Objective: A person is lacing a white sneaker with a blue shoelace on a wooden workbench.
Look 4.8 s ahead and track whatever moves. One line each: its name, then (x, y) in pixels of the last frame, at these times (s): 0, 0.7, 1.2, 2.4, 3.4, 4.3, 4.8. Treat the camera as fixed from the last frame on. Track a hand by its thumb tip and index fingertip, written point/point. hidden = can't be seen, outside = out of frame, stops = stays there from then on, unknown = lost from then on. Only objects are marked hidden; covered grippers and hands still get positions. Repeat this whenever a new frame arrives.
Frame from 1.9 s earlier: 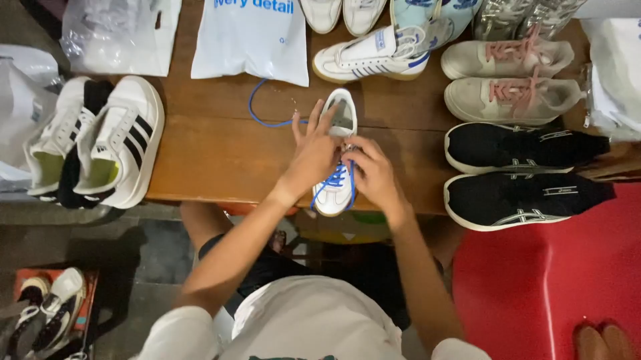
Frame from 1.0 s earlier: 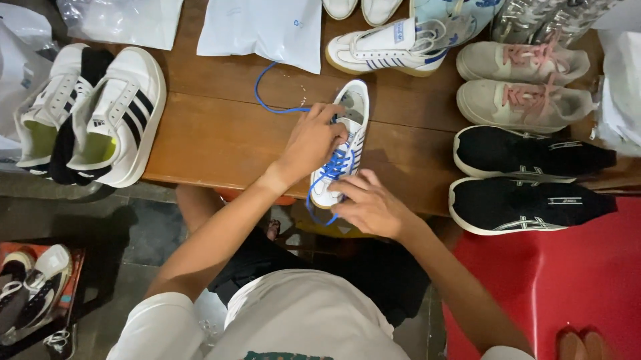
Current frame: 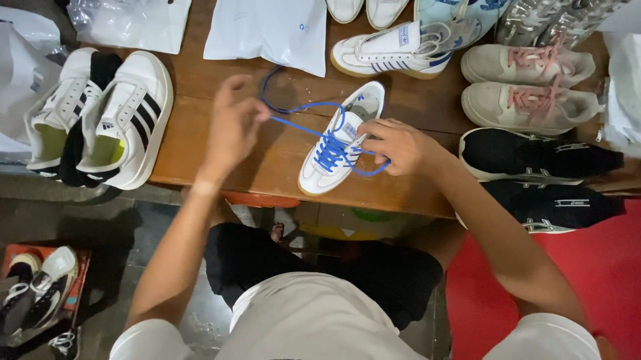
white sneaker with blue stripes: (340, 139) (341, 139) (341, 138) (341, 143) (348, 153) (362, 153) (362, 152)
blue shoelace: (330, 149) (329, 148) (329, 148) (330, 154) (342, 163) (357, 162) (357, 160)
left hand: (266, 113)/(264, 116) (166, 102)/(164, 106) (164, 94)/(163, 101) (65, 97)/(70, 105) (99, 113)/(103, 120) (141, 121)/(143, 125) (175, 55)/(180, 59)
right hand: (375, 154)/(372, 151) (364, 159)/(367, 154) (365, 159)/(362, 156) (354, 154)/(353, 151) (360, 161)/(357, 166) (376, 157)/(373, 158) (352, 149)/(344, 133)

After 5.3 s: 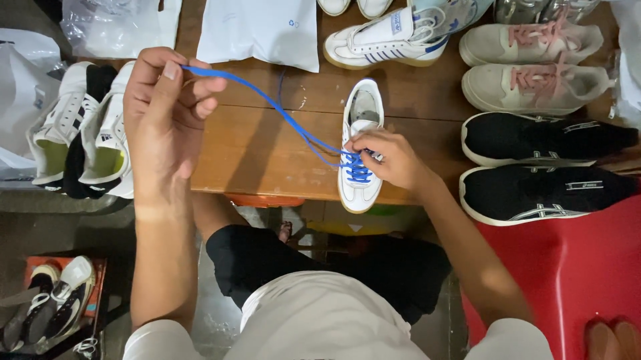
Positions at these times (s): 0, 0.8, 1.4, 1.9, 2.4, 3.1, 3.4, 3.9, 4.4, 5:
left hand: (175, 64)/(182, 66) (258, 110)/(269, 110) (338, 154)/(335, 124) (321, 148)/(330, 140) (325, 143)/(327, 134) (342, 142)/(344, 132) (340, 144)/(344, 136) (340, 145)/(343, 134) (343, 144)/(349, 141) (337, 146)/(338, 143)
right hand: (361, 151)/(353, 151) (379, 138)/(368, 114) (367, 135)/(353, 119) (390, 163)/(379, 140) (380, 224)/(366, 199) (364, 129)/(361, 123) (359, 126)/(353, 126) (362, 127)/(355, 127) (355, 117)/(356, 104) (367, 121)/(365, 112)

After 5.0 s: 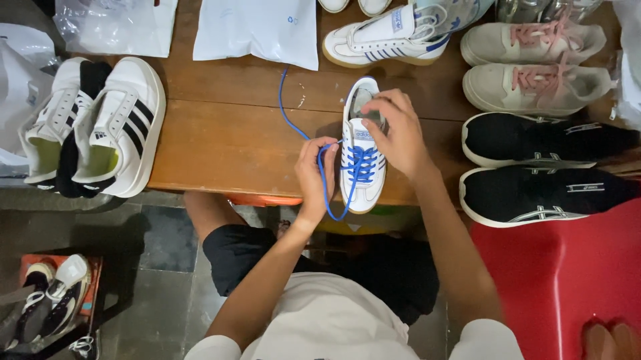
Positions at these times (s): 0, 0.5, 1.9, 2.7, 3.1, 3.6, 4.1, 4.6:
left hand: (335, 144)/(336, 142) (340, 143)/(342, 142) (340, 129)/(351, 132) (333, 163)/(352, 124) (316, 166)/(324, 170) (364, 124)/(368, 117) (369, 118)/(372, 124) (370, 119)/(365, 128)
right hand: (366, 120)/(363, 111) (357, 140)/(356, 134) (400, 131)/(396, 138) (485, 150)/(479, 145) (483, 146)/(475, 142) (384, 153)/(384, 140) (382, 146)/(387, 146) (456, 128)/(457, 132)

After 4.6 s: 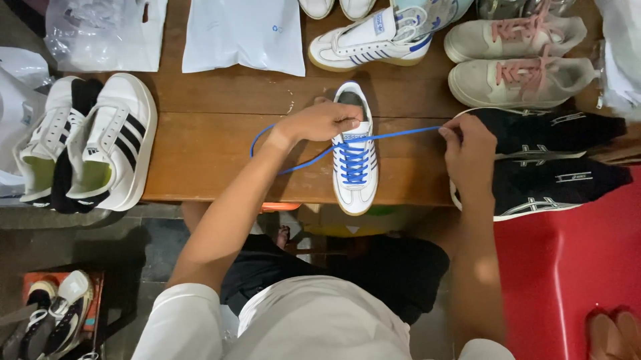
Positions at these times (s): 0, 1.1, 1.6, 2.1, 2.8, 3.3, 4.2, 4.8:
white sneaker with blue stripes: (354, 148) (355, 146) (355, 147) (352, 148) (342, 147) stops
blue shoelace: (353, 159) (353, 149) (351, 156) (347, 164) (339, 161) stops
left hand: (358, 120)/(355, 130) (360, 121)/(355, 126) (361, 119)/(360, 126) (360, 124)/(362, 123) (354, 127)/(356, 125) (351, 122)/(353, 123) (348, 123)/(351, 129) (337, 95)/(342, 108)
right hand: (444, 126)/(445, 129) (319, 166)/(321, 167) (318, 180)/(314, 182) (359, 168)/(352, 168) (358, 136)/(363, 138) (360, 138)/(364, 141) (370, 133)/(371, 127) (375, 90)/(372, 77)

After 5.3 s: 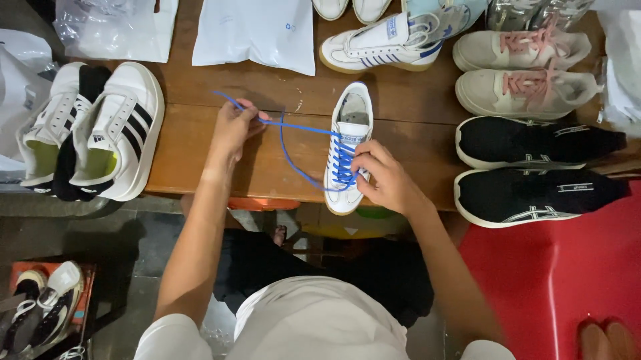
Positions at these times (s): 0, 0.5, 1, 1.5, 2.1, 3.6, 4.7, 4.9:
left hand: (256, 108)/(250, 104) (249, 114)/(228, 103) (384, 150)/(391, 146) (382, 159)/(382, 161) (321, 166)/(327, 168) (357, 148)/(362, 143) (220, 92)/(227, 88) (195, 88)/(195, 87)
right hand: (356, 176)/(354, 171) (453, 135)/(463, 136) (562, 106)/(572, 108) (489, 94)/(575, 77) (393, 138)/(388, 129) (368, 150)/(371, 148) (376, 153)/(375, 149) (375, 151)/(374, 148)

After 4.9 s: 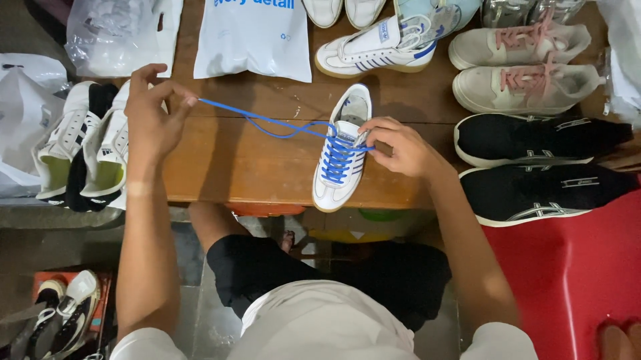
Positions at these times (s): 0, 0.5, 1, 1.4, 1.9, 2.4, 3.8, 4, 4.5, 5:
white sneaker with blue stripes: (343, 148) (342, 147) (337, 149) (337, 148) (336, 149) (350, 148) (361, 149) stops
blue shoelace: (338, 155) (336, 155) (329, 157) (327, 156) (327, 157) (344, 159) (359, 158) stops
left hand: (193, 99)/(193, 98) (133, 97)/(129, 95) (110, 99)/(106, 99) (111, 113)/(109, 109) (113, 117)/(111, 117) (142, 150)/(140, 148) (381, 178)/(334, 127) (339, 140)/(329, 118) (330, 148)/(337, 146) (327, 164)/(336, 160)
right hand: (371, 153)/(371, 149) (360, 157)/(359, 140) (353, 156)/(354, 151) (350, 155)/(349, 148) (353, 155)/(349, 154) (370, 147)/(366, 151) (360, 122)/(358, 111) (374, 115)/(370, 110) (363, 152)/(360, 149) (371, 148)/(363, 141)

